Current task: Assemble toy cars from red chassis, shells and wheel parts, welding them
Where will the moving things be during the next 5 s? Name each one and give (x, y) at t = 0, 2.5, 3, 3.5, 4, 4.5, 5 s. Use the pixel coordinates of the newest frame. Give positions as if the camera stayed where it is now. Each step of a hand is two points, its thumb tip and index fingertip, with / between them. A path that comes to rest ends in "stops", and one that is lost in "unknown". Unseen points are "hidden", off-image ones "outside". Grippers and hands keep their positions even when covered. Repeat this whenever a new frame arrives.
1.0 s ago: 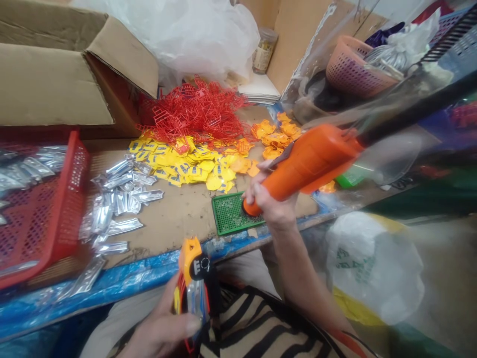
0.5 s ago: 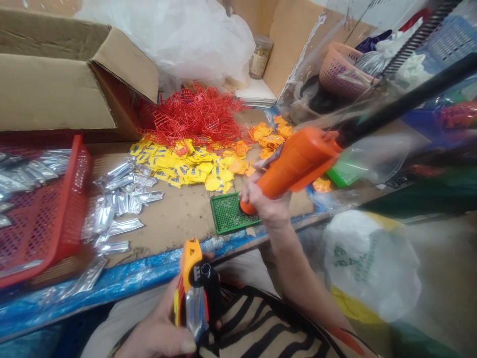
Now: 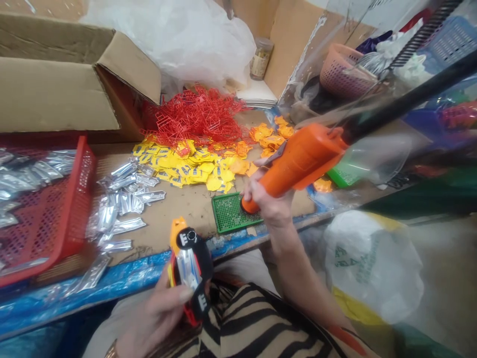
orange electric screwdriver: (298, 165) (302, 193) hidden (265, 144) (276, 136) (287, 131) (292, 120)
assembled orange and yellow toy car: (189, 271) (184, 247) (177, 246) (174, 252) (170, 244) (168, 241) (163, 241)
left hand: (194, 288)/(201, 260) (196, 255)/(193, 230) (167, 243)/(174, 234) (163, 241)/(174, 232) (156, 246)/(156, 230) (154, 242)/(154, 225) (151, 241)/(148, 228)
right hand: (248, 183)/(255, 181) (230, 220)/(239, 184) (237, 183)/(247, 173) (240, 169)/(248, 166) (247, 159)/(258, 155) (253, 158)/(264, 151) (260, 171)/(266, 161)

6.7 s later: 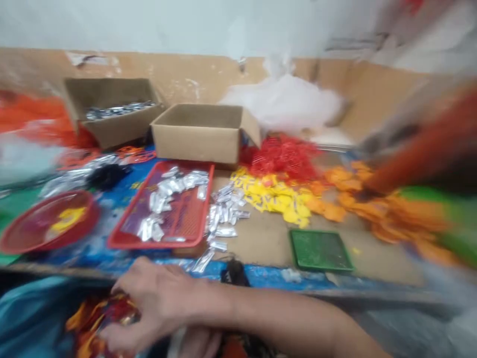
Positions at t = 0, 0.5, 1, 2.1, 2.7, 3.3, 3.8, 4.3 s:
black toy car body: hidden hidden hidden (253, 251) (262, 252) (264, 253) (258, 263) (244, 261)
red plastic cage frame: hidden hidden hidden (276, 240) (270, 250) (275, 261) (267, 262) (248, 258)
right hand: (111, 335)/(125, 298) (275, 201)/(274, 199) (272, 167)/(273, 168) (268, 251)/(276, 223) (274, 255)/(266, 233) (265, 275)/(272, 227) (267, 285)/(268, 242) (259, 283)/(252, 242)

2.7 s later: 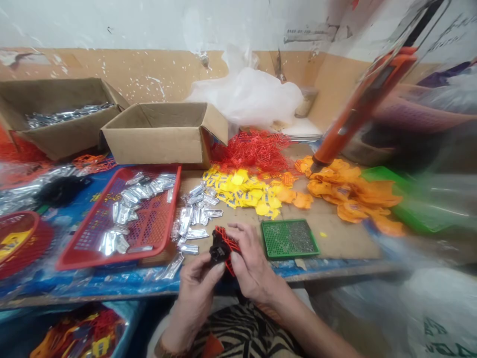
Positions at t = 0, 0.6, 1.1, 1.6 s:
black toy car body: (221, 255) (223, 254) (212, 268) (204, 266)
red plastic cage frame: (230, 251) (234, 261) (222, 265) (208, 262)
left hand: (224, 264)/(221, 255) (219, 264)/(225, 251) (214, 273)/(202, 234) (203, 273)/(213, 257)
right hand: (232, 255)/(224, 234) (224, 278)/(228, 227) (222, 289)/(219, 244) (215, 288)/(208, 246)

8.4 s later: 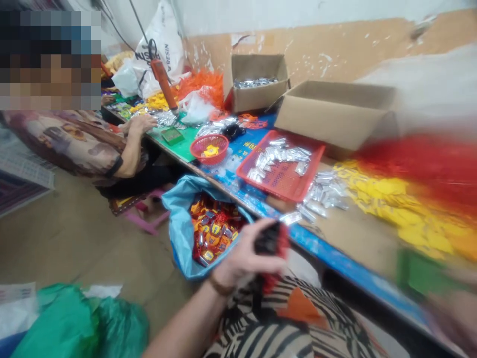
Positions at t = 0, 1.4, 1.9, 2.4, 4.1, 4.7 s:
black toy car body: (267, 244) hidden hidden (156, 201) (151, 211) (206, 193)
red plastic cage frame: (277, 257) hidden hidden (162, 202) (156, 217) (220, 200)
blue sack of toy cars: (207, 227) (167, 206) (178, 208) (211, 218) (206, 230) (331, 201)

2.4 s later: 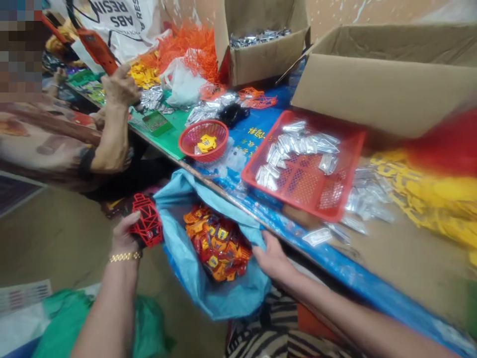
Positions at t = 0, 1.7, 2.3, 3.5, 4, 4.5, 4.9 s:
black toy car body: (140, 221) (135, 236) (201, 250) hidden hidden outside (475, 308)
red plastic cage frame: (149, 220) (142, 242) (225, 253) hidden hidden outside outside
blue sack of toy cars: (212, 247) (208, 259) (446, 275) stops
left hand: (141, 209)/(145, 208) (155, 232)/(153, 217) (249, 256)/(228, 197) unknown

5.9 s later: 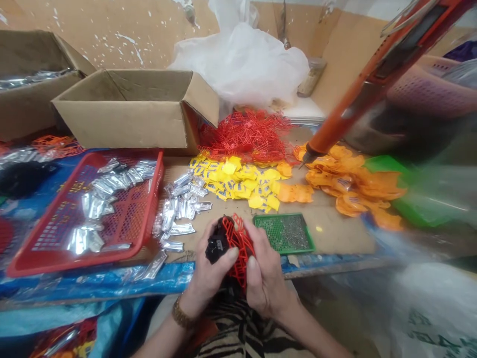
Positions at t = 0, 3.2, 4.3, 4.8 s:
black toy car body: (219, 249) (235, 276) (249, 259) (265, 265)
red plastic cage frame: (233, 251) (242, 281) (262, 278) hidden
red plastic cage frame: (243, 242) (308, 181) stops
left hand: (235, 244)/(227, 221) (236, 274)/(245, 265) (264, 263)/(258, 228) (262, 278)/(264, 227)
right hand: (248, 258)/(244, 222) (280, 266)/(259, 231) (268, 259)/(263, 219) (281, 253)/(268, 232)

